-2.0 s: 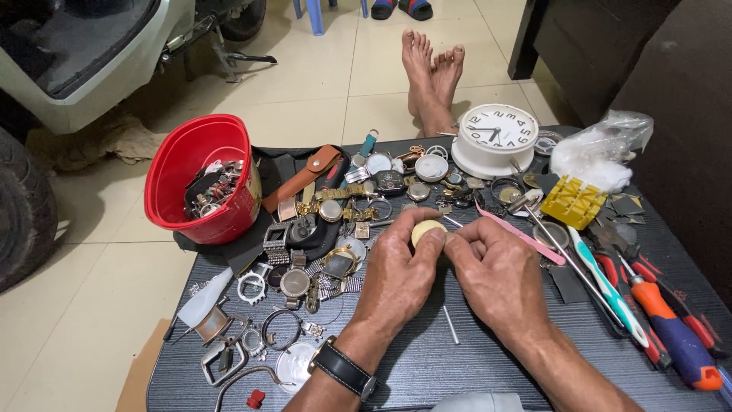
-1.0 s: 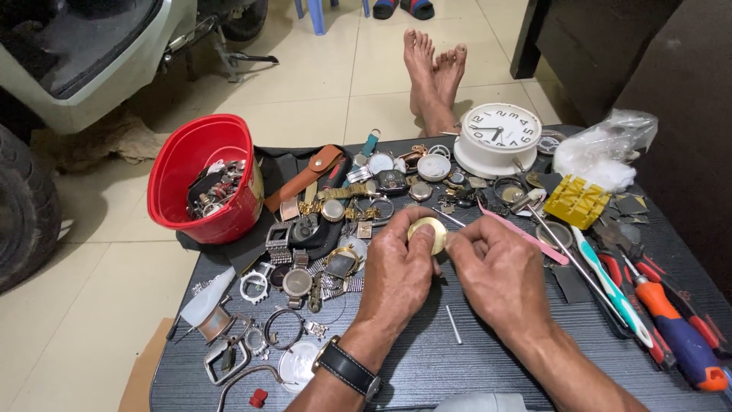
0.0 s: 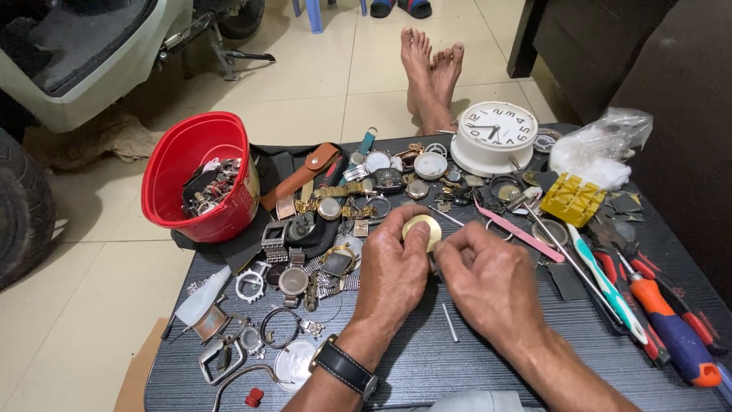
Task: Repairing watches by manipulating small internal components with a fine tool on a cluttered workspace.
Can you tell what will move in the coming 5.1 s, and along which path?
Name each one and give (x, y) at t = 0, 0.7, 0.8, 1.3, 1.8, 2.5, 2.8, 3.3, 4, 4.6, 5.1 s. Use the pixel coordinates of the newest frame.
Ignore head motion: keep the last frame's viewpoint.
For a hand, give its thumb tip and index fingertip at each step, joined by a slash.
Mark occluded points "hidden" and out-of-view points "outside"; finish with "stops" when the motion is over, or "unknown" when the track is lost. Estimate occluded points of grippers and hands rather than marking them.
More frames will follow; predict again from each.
round gold watch dial: (422, 233) (425, 233) (427, 232) (427, 234) (423, 235) (426, 244) (428, 249) (427, 265) (421, 276) (423, 247) (421, 229)
left hand: (425, 230)/(430, 212) (427, 230)/(435, 214) (425, 226)/(436, 210) (426, 230)/(435, 215) (424, 232)/(433, 215) (424, 239)/(433, 224) (427, 247)/(433, 233) (426, 261)/(434, 250) (417, 269)/(425, 261) (418, 240)/(426, 232) (418, 221)/(427, 210)
right hand: (445, 253)/(448, 261) (446, 248)/(447, 257) (443, 254)/(448, 263) (447, 252)/(448, 259) (445, 255)/(448, 263) (448, 258)/(451, 270) (445, 269)/(450, 285) (446, 294)/(448, 304) (443, 293)/(447, 307) (441, 269)/(445, 282) (448, 253)/(443, 262)

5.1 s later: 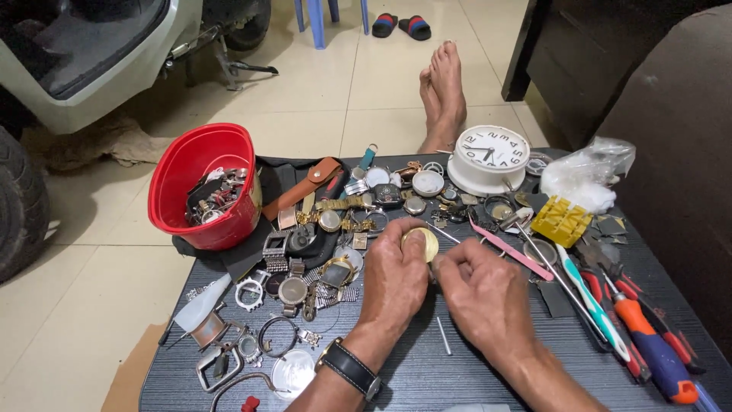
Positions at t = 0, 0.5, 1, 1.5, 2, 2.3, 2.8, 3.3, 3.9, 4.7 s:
left hand: (419, 238)/(427, 227) (421, 236)/(430, 227) (419, 235)/(429, 225) (417, 231)/(426, 223) (421, 235)/(432, 228) (421, 235)/(432, 228) (424, 241)/(433, 235) (421, 239)/(434, 234) (422, 238)/(433, 233) (425, 240)/(437, 238)
right hand: (446, 269)/(441, 276) (444, 254)/(444, 265) (442, 266)/(444, 277) (449, 261)/(446, 264) (442, 270)/(442, 277) (443, 270)/(442, 277) (443, 262)/(445, 273) (447, 265)/(448, 276) stops

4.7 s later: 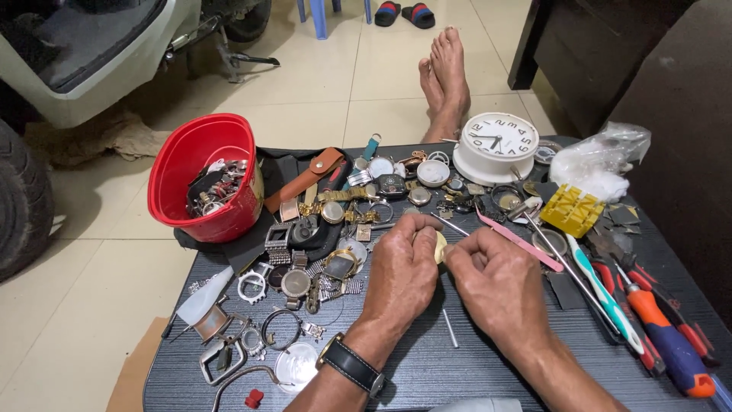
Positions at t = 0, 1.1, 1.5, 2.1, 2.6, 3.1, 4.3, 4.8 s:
round gold watch dial: (436, 246) (425, 235) stops
left hand: (429, 233)/(442, 230) (429, 233)/(428, 213) (429, 232)/(428, 213) (430, 233)/(432, 214) stops

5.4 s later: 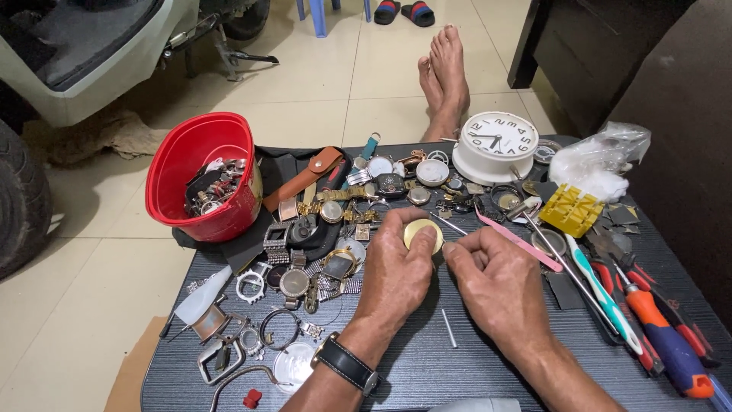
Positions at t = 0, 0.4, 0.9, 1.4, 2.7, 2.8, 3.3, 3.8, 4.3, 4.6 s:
left hand: (428, 236)/(425, 216) (429, 233)/(431, 216) (428, 234)/(432, 217) (428, 235)/(432, 218) (429, 237)/(434, 221) (428, 236)/(433, 221) (434, 242)/(440, 227) (429, 235)/(434, 219) (435, 236)/(437, 224) (430, 233)/(433, 218)

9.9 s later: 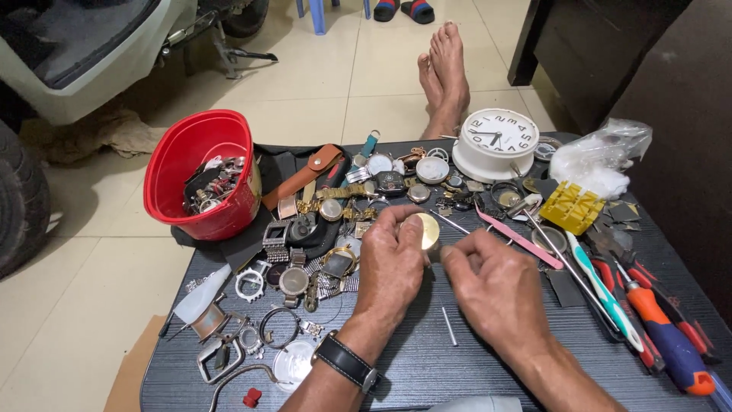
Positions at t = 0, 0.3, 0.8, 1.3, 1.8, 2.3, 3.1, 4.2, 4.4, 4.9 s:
round gold watch dial: (422, 231) (423, 230) (425, 234) (432, 237) (433, 249) (432, 241) (438, 238) (424, 234) stops
left hand: (419, 225)/(422, 213) (419, 224)/(422, 212) (421, 226)/(426, 215) (435, 230)/(435, 225) (432, 243)/(438, 235) (423, 230)/(431, 220) (434, 251)/(446, 212) (422, 235)/(424, 219) (423, 236)/(422, 215) (413, 229)/(421, 210)
right hand: (452, 259)/(452, 268) (447, 258)/(450, 265) (444, 260)/(448, 270) (449, 245)/(448, 250) (454, 242)/(454, 248) (447, 253)/(451, 260) (459, 246)/(462, 239) (447, 258)/(447, 264) stops

